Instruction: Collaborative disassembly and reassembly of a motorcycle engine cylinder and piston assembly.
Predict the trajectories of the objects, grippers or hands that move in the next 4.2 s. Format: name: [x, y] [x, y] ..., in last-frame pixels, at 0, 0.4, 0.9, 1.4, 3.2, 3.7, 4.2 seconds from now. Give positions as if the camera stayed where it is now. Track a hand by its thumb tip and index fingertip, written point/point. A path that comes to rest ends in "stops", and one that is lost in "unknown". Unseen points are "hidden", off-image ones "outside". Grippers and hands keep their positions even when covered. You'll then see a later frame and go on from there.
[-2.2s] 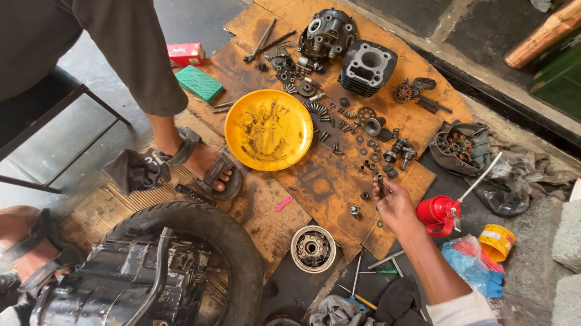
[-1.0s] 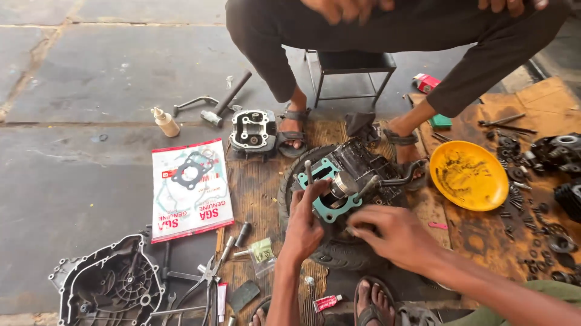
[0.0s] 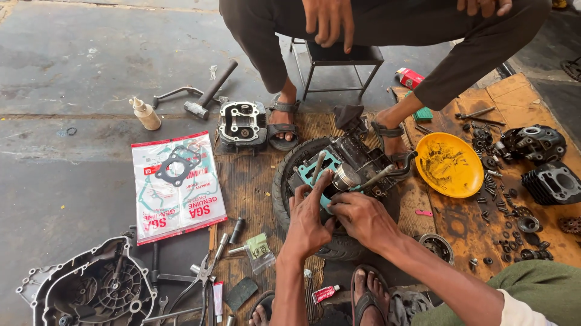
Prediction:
left hand: [330, 224]/[326, 171] [332, 217]/[325, 172] [332, 217]/[324, 173] [314, 215]/[322, 174] outside [149, 323]/[156, 321] [287, 190]/[290, 198]
right hand: [340, 217]/[332, 208] [351, 222]/[333, 210] [358, 228]/[329, 206] [362, 229]/[341, 206] outside outside/[215, 323] [353, 210]/[354, 202]

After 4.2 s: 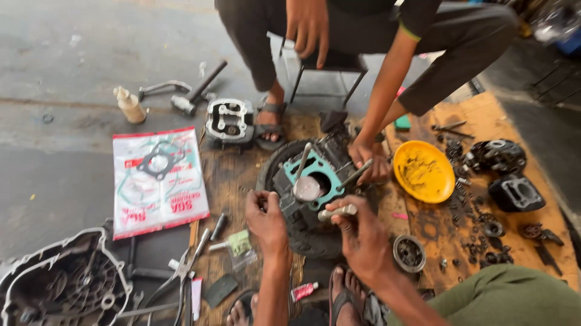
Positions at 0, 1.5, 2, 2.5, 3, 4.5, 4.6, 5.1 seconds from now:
steel socket extension bar: [337, 213] [341, 198] [366, 236] [346, 193] [332, 194] [341, 201] stops
left hand: [268, 195]/[271, 203] [281, 215]/[279, 216] [304, 192]/[304, 192] [327, 172]/[308, 188] [319, 180]/[299, 182] [313, 182]/[297, 159] stops
right hand: [331, 217]/[333, 209] [332, 200]/[337, 192] [365, 229]/[377, 200] [343, 199]/[353, 178] [333, 203]/[338, 191] [340, 202]/[342, 204] [341, 204]/[346, 207] [335, 202]/[333, 194]

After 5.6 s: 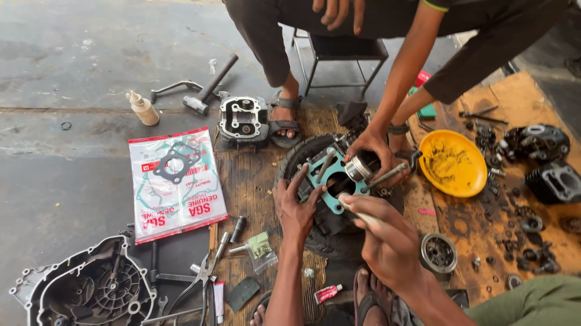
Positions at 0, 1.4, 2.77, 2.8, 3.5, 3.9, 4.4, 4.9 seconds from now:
steel socket extension bar: [361, 216] hidden [352, 220] [356, 228] [399, 235] [459, 188] [393, 114] [369, 132]
small hollow metal dowel pin: hidden hidden hidden hidden [356, 236] [408, 188] [366, 129] [350, 149]
left hand: [325, 189]/[306, 166] [322, 190]/[303, 167] [290, 187]/[280, 170] [288, 186]/[279, 170] [348, 249]/[355, 201] [323, 224]/[327, 201] [297, 216]/[290, 207] [303, 215]/[291, 201]
right hand: [360, 213]/[354, 210] [352, 214]/[345, 207] [348, 222]/[348, 192] [351, 226]/[349, 196] [365, 248]/[361, 231] [412, 190]/[404, 182] [371, 130]/[362, 135] [351, 151]/[344, 147]

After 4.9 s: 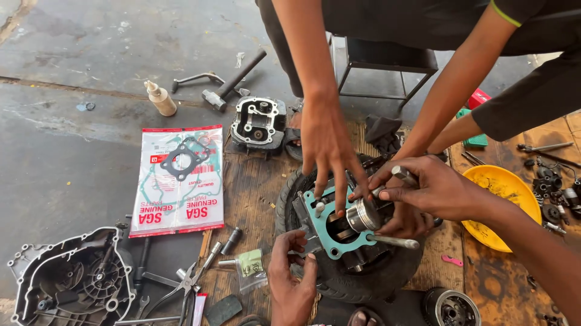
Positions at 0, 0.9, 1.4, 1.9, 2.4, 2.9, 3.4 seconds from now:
steel socket extension bar: [405, 177] [373, 192] [376, 182] [374, 183] [360, 195] [350, 199] [528, 201]
small hollow metal dowel pin: [378, 192] hidden hidden hidden hidden hidden [491, 205]
left hand: [311, 254]/[302, 233] [318, 258]/[306, 229] [329, 181]/[326, 171] [332, 188]/[331, 185] [340, 187]/[339, 175] [343, 186]/[343, 171] [332, 194]/[336, 187]
right hand: [377, 195]/[371, 187] [367, 203]/[358, 186] [363, 196]/[359, 181] [364, 197]/[358, 180] [363, 201]/[350, 190] [363, 200]/[349, 186] [487, 213]/[492, 203]

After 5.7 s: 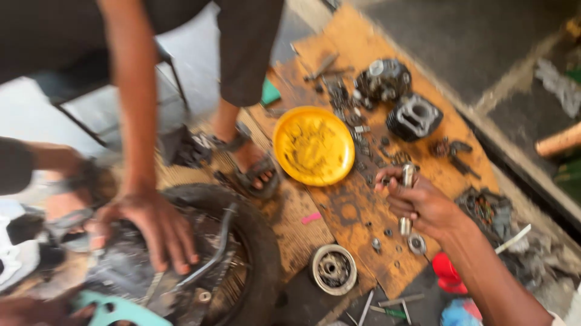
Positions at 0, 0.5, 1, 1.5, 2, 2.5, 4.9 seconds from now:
steel socket extension bar: [407, 199] [318, 201] [105, 303] outside outside outside [392, 206]
small hollow metal dowel pin: [384, 183] [273, 230] hidden hidden hidden hidden hidden
right hand: [391, 182]/[381, 180] [287, 241]/[280, 224] [109, 320]/[95, 309] [101, 320]/[91, 321] [120, 306]/[98, 305] [111, 310]/[99, 306] [378, 186]/[371, 189]

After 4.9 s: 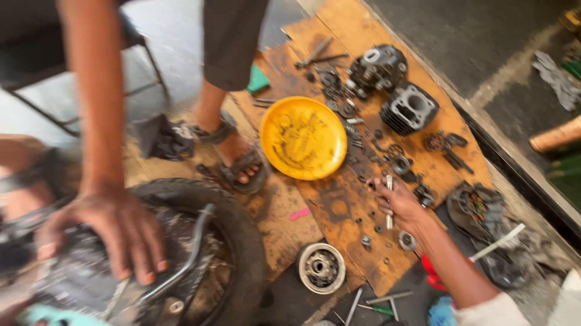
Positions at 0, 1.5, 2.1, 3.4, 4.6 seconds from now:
steel socket extension bar: [389, 202] outside outside outside outside
left hand: [56, 323]/[56, 306] outside outside outside outside/[11, 324]
right hand: [376, 181]/[368, 184] outside outside outside outside

